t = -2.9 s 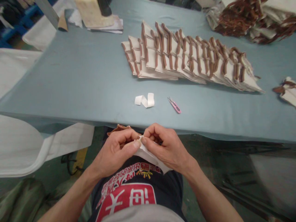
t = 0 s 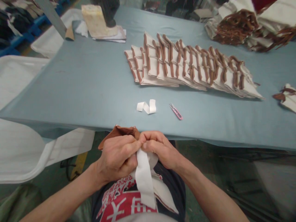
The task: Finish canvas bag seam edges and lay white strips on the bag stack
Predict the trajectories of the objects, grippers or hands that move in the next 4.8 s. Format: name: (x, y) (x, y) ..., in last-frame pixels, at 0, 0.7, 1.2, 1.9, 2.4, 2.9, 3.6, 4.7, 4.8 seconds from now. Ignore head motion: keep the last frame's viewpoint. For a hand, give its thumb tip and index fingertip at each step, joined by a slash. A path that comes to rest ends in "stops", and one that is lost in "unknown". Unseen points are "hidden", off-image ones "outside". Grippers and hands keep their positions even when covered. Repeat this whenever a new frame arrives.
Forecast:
cream canvas bag with brown lining: (148, 168) (137, 162) (136, 167) (148, 168) (140, 172) (128, 168) (143, 195) (137, 168) (136, 169)
white fabric strip: (145, 178) (145, 192) (145, 195) (146, 191) (150, 211) (108, 186) hidden hidden hidden
left hand: (132, 150)/(145, 148) (138, 157)/(126, 171) (142, 156)/(125, 170) (147, 158)/(130, 168) (137, 185)/(129, 207) (98, 152)/(85, 169) (133, 148)/(137, 153) (142, 138)/(137, 151) (139, 136)/(134, 152)
right hand: (142, 148)/(145, 151) (148, 158)/(150, 164) (144, 159)/(147, 166) (150, 161)/(148, 166) (153, 190)/(159, 179) (145, 142)/(149, 148) (151, 155)/(170, 170) (142, 145)/(150, 146) (141, 143)/(149, 144)

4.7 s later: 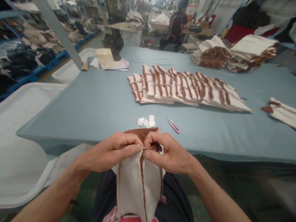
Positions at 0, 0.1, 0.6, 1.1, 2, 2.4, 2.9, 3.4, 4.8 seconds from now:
cream canvas bag with brown lining: (140, 174) (139, 175) (132, 177) (130, 177) (141, 175) (135, 178) (133, 183) (141, 177) (141, 189)
left hand: (143, 148)/(139, 160) (140, 146)/(137, 161) (131, 155)/(132, 163) (127, 150)/(126, 158) (131, 155)/(139, 151) (132, 151)/(128, 163) (142, 161)/(128, 169) (133, 167)/(123, 182) (138, 161)/(134, 173)
right hand: (143, 154)/(150, 155) (143, 153)/(149, 153) (136, 156)/(141, 157) (137, 152)/(141, 156) (149, 157)/(150, 159) (145, 155)/(145, 159) (144, 161)/(146, 167) (147, 162)/(151, 158) (143, 164)/(146, 165)

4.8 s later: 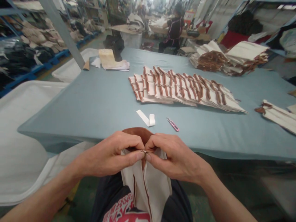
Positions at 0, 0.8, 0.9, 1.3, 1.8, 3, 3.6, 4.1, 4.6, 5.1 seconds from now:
cream canvas bag with brown lining: (146, 176) (150, 168) (151, 166) (150, 167) (140, 170) (141, 163) (131, 177) (136, 176) (147, 165) (144, 169)
left hand: (142, 151)/(139, 163) (143, 147)/(141, 155) (143, 147)/(144, 151) (137, 149)/(147, 146) (138, 151)/(128, 159) (127, 150)/(115, 164) (131, 168)/(129, 158) (142, 154)/(139, 165) (148, 144)/(148, 156) (144, 152)/(140, 160)
right hand: (147, 155)/(150, 156) (151, 151)/(154, 153) (152, 146)/(153, 152) (148, 151)/(154, 153) (150, 152)/(147, 158) (150, 147)/(158, 142) (134, 163)/(147, 162) (141, 167)/(151, 155) (150, 152)/(160, 150) (144, 153)/(152, 156)

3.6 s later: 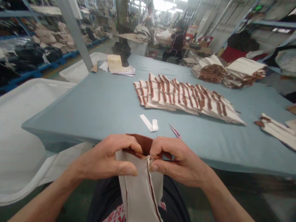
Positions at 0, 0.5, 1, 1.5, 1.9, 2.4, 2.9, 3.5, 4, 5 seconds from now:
cream canvas bag with brown lining: (141, 181) (145, 181) (156, 170) (152, 174) (147, 176) (139, 183) (140, 189) (148, 181) (152, 179) (137, 164)
left hand: (142, 172)/(137, 162) (151, 158)/(147, 170) (156, 149)/(155, 161) (152, 156)/(147, 164) (146, 154)/(139, 162) (136, 151)/(134, 158) (137, 152)/(132, 166) (144, 152)/(149, 153) (147, 153)/(152, 153) (127, 153)/(118, 163)
right hand: (145, 167)/(155, 166) (151, 171)/(158, 160) (160, 157)/(167, 156) (151, 158)/(159, 161) (151, 154)/(150, 161) (150, 148)/(149, 159) (147, 161)/(149, 163) (149, 154)/(152, 156) (156, 156)/(158, 158) (124, 154)/(130, 139)

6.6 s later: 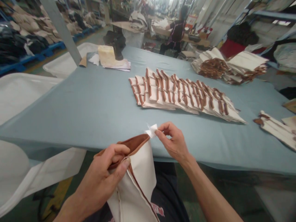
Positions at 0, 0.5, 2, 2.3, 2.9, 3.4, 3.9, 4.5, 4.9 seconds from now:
cream canvas bag with brown lining: (133, 179) (138, 195) (130, 198) (128, 198) (127, 197) (132, 194) (135, 194) (134, 196) (137, 195)
white fabric strip: (152, 131) (150, 177) (135, 176) (132, 177) (130, 174) (137, 173) (137, 174) (140, 178) (141, 173)
left hand: (128, 159)/(128, 156) (135, 165)/(125, 177) (134, 159)/(121, 184) (134, 159)/(121, 182) (128, 155)/(113, 176) (134, 172)/(135, 182) (133, 171)/(132, 181) (136, 171)/(135, 182) (139, 173)/(137, 182)
right hand: (157, 130)/(158, 133) (150, 172)/(150, 163) (140, 175)/(133, 177) (137, 175)/(131, 177) (137, 174)/(131, 176) (140, 177)/(134, 174) (143, 173)/(136, 168) (144, 174)/(137, 171) (147, 172)/(140, 166)

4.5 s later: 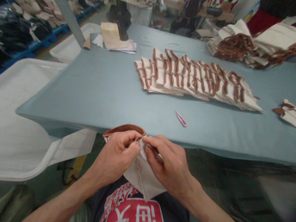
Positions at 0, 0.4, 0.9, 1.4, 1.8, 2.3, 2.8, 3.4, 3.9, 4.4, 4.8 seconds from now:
cream canvas bag with brown lining: (139, 163) (142, 164) (151, 169) (144, 165) (150, 168) (150, 160) (150, 165) (150, 164) (150, 164) (154, 159) (152, 159)
white fabric strip: (144, 150) (146, 147) (155, 146) (157, 162) (162, 162) (158, 168) (153, 169) (156, 169) (152, 166) (152, 163) (151, 161)
left hand: (141, 144)/(139, 153) (143, 146)/(141, 154) (150, 141)/(150, 148) (147, 138)/(149, 147) (150, 143)/(152, 154) (148, 150)/(143, 162) (143, 146)/(143, 156) (139, 142)/(144, 144) (141, 140)/(148, 142) (140, 145)/(153, 145) (145, 141)/(150, 143)
right hand: (148, 146)/(142, 143) (151, 145)/(145, 141) (156, 149)/(151, 141) (157, 172)/(162, 190) (185, 152)/(185, 139) (148, 158)/(165, 149) (151, 148)/(164, 150) (156, 142)/(155, 144) (151, 145)/(157, 147) (153, 148)/(156, 150) (156, 142)/(158, 146)

